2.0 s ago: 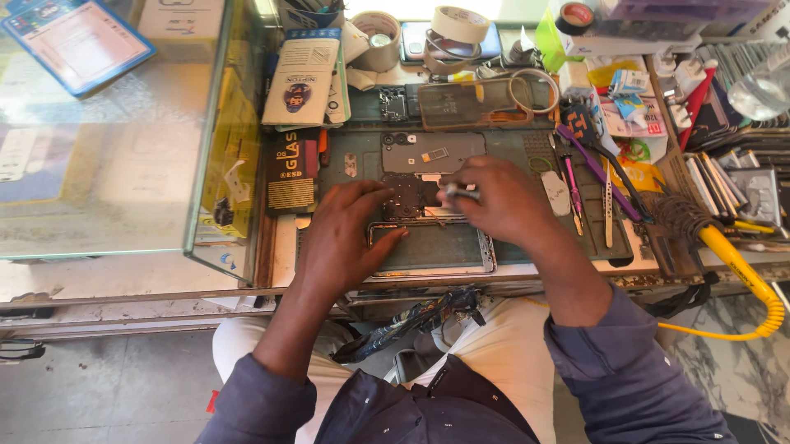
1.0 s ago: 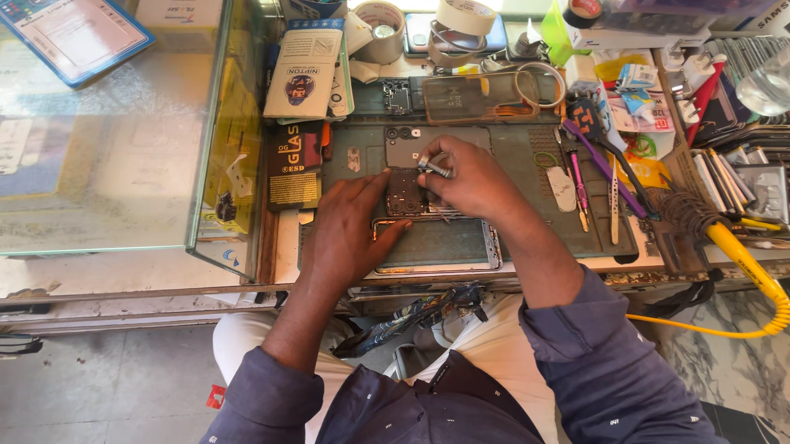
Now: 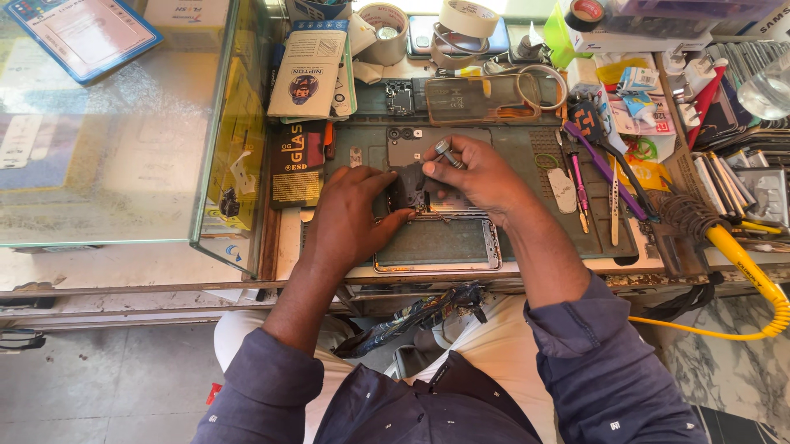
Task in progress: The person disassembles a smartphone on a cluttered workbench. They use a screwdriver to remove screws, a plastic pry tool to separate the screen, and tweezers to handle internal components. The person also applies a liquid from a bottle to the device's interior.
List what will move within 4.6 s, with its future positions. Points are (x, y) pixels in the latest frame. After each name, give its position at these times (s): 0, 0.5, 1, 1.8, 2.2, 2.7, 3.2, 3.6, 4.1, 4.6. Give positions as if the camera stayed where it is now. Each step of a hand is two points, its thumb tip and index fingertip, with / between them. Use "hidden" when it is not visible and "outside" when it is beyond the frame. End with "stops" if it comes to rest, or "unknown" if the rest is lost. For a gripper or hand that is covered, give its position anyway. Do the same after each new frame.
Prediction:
black motherboard cover: (407, 187) (388, 182) (366, 182) (373, 188) (378, 188) (380, 191) (379, 190) (382, 191) (381, 191) (407, 173)
gray precision screwdriver: (451, 155) (420, 160) (433, 204) (421, 216) (418, 217) (422, 211) (416, 216) (444, 199) (441, 202) (499, 271)
left hand: (406, 216)/(391, 174) (399, 211)/(383, 129) (377, 190)/(372, 153) (382, 205)/(377, 156) (384, 208)/(381, 156) (385, 208)/(383, 158) (383, 211)/(383, 156) (385, 210)/(385, 161) (384, 212)/(386, 163) (432, 219)/(403, 139)
right hand: (430, 170)/(432, 166) (396, 178)/(394, 156) (437, 210)/(425, 195) (430, 222)/(417, 203) (430, 225)/(426, 206) (432, 215)/(426, 202) (423, 226)/(424, 205) (438, 209)/(428, 193) (436, 208)/(435, 190) (490, 282)/(472, 258)

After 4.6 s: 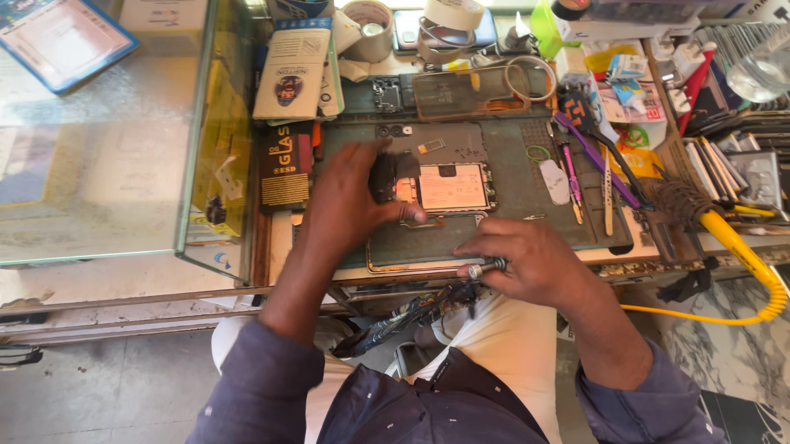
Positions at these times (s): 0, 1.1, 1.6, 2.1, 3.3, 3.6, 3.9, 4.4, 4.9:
opened smartphone with exposed battery: (437, 189) (437, 189) (441, 184) (437, 191) (440, 213) (441, 215) (445, 212) (468, 231) (464, 233)
black motherboard cover: (391, 174) (397, 136) (397, 147) stops
silver phone frame: (428, 243) (482, 139) (451, 98) (447, 110) stops
gray precision screwdriver: (490, 266) (565, 184) (504, 123) (522, 192) (547, 186) (554, 182) stops
left hand: (421, 218)/(387, 140) (419, 150)/(394, 106) (402, 172)/(389, 117) (412, 226)/(375, 175) (402, 248)/(387, 177) (407, 248)/(382, 173) (409, 244)/(384, 162) (408, 211)/(403, 177) (398, 205)/(397, 179)
right hand: (483, 278)/(463, 255) (543, 188)/(532, 176) (484, 130)/(486, 107) (502, 197)/(503, 187) (529, 191)/(536, 167) (474, 242)/(470, 164) (478, 248)/(477, 163) (476, 271)/(557, 180) (468, 273)/(544, 184)

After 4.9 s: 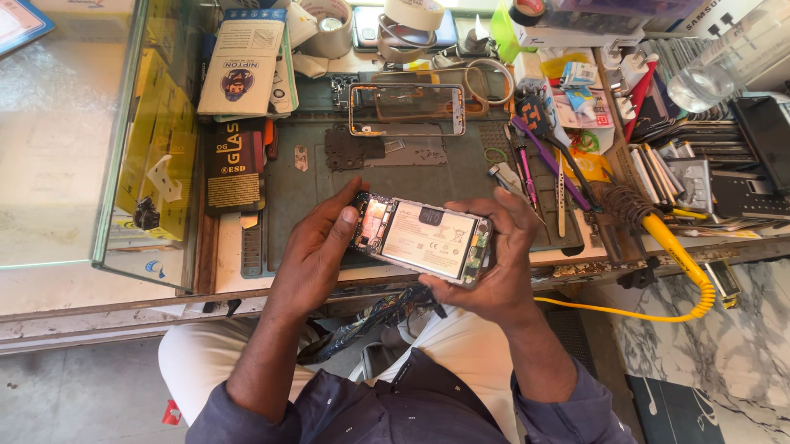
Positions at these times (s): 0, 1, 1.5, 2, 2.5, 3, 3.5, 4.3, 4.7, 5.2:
opened smartphone with exposed battery: (422, 238) (411, 236) (409, 238) (409, 239) (409, 240) (416, 236) (418, 224) (415, 208) (435, 201) (439, 199)
left hand: (351, 210)/(354, 182) (377, 233)/(350, 171) (374, 236)/(343, 161) (371, 242)/(352, 171) (375, 232)/(364, 170) (390, 216)/(380, 178) (424, 256)/(402, 191) (433, 255)/(406, 160) (446, 241)/(421, 149) (455, 246)/(430, 159)
right hand: (424, 281)/(499, 192) (429, 280)/(458, 198) (427, 283)/(457, 205) (426, 285)/(455, 206) (425, 286)/(457, 209) (436, 283)/(452, 208) (446, 268)/(453, 205) (430, 271)/(439, 215) (445, 241)/(443, 185) (461, 225)/(452, 188)

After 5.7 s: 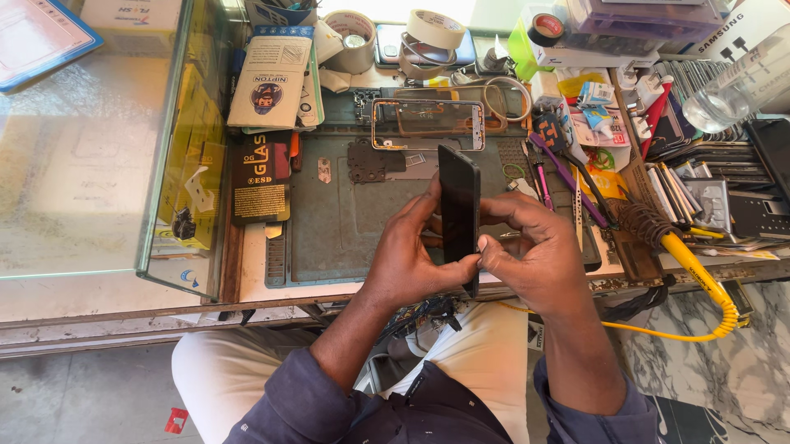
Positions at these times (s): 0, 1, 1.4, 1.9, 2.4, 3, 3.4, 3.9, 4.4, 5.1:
opened smartphone with exposed battery: (459, 216) (467, 216) (468, 216) (468, 216) (469, 216) (470, 215) (470, 216) (470, 215) (469, 215) (434, 212)
left hand: (473, 260)/(449, 174) (479, 260)/(454, 172) (480, 261)/(453, 171) (477, 264)/(448, 172) (478, 265)/(451, 171) (478, 262)/(448, 170) (479, 264)/(451, 169) (480, 261)/(448, 168) (480, 261)/(450, 170) (432, 235)/(459, 202)
right hand: (480, 243)/(474, 207) (488, 243)/(484, 210) (488, 245)/(485, 211) (488, 242)/(485, 209) (487, 243)/(485, 210) (487, 243)/(485, 210) (489, 242)/(488, 209) (488, 241)/(488, 207) (488, 241)/(487, 207) (464, 224)/(469, 193)

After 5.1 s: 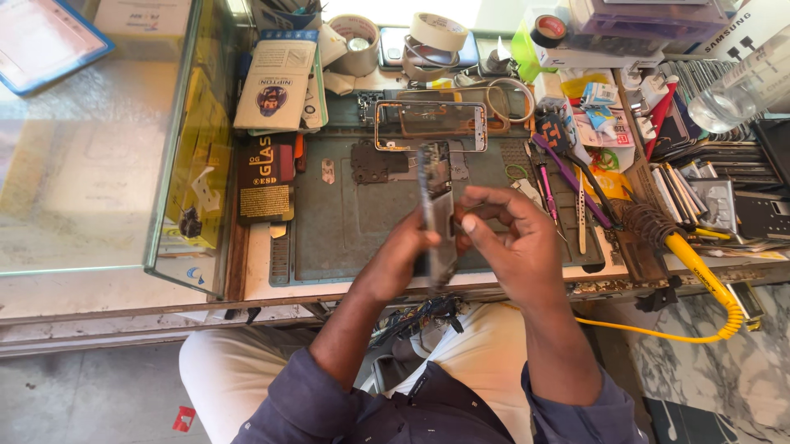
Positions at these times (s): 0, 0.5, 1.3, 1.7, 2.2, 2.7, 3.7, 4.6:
opened smartphone with exposed battery: (437, 212) (439, 225) (441, 226) (447, 229) (445, 228) (449, 229) (438, 229) (432, 228)
left hand: (434, 235)/(461, 203) (421, 231)/(457, 219) (423, 240)/(465, 227) (433, 246)/(466, 222) (430, 242)/(463, 230) (433, 249)/(463, 221) (425, 235)/(455, 232) (419, 237)/(454, 231)
right hand: (466, 223)/(470, 193) (462, 208)/(468, 202) (463, 210)/(471, 203) (466, 214)/(466, 208) (468, 214)/(470, 209) (462, 218)/(464, 209) (455, 237)/(448, 215) (458, 235)/(452, 211)

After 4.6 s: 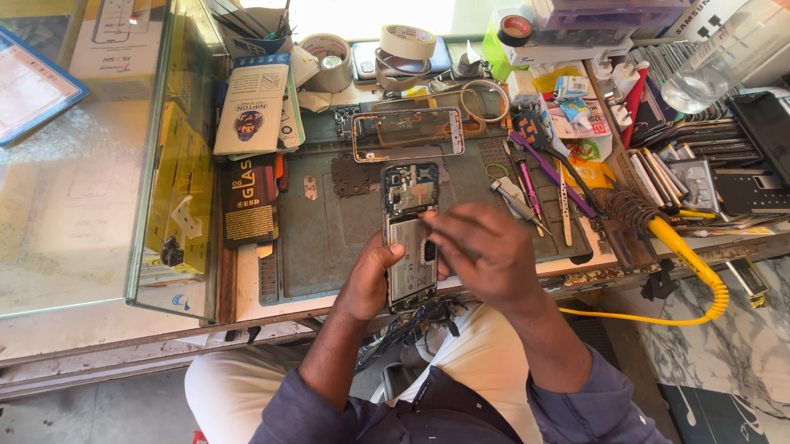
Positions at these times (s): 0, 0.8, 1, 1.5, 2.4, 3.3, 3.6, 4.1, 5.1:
opened smartphone with exposed battery: (412, 236) (416, 240) (417, 242) (413, 240) (411, 223) (441, 270) (448, 287) (440, 286) (444, 274)
clear plastic spray bottle: (720, 62) (720, 62) (720, 62) (720, 62) (738, 62) (718, 257) (551, 343) (499, 365) (490, 350)
left hand: (398, 246)/(436, 236) (400, 253)/(441, 238) (399, 252)/(440, 235) (396, 244)/(431, 231) (404, 214)/(441, 209) (425, 246)/(458, 242) (444, 269)/(471, 263) (440, 279)/(460, 267) (452, 288)/(460, 275)
right hand: (435, 240)/(426, 218) (447, 223)/(458, 208) (447, 220)/(458, 209) (431, 246)/(429, 219) (771, 35)/outside (730, 295)/(762, 216) (573, 352)/(629, 245) (517, 358)/(536, 249) (460, 352)/(495, 276)

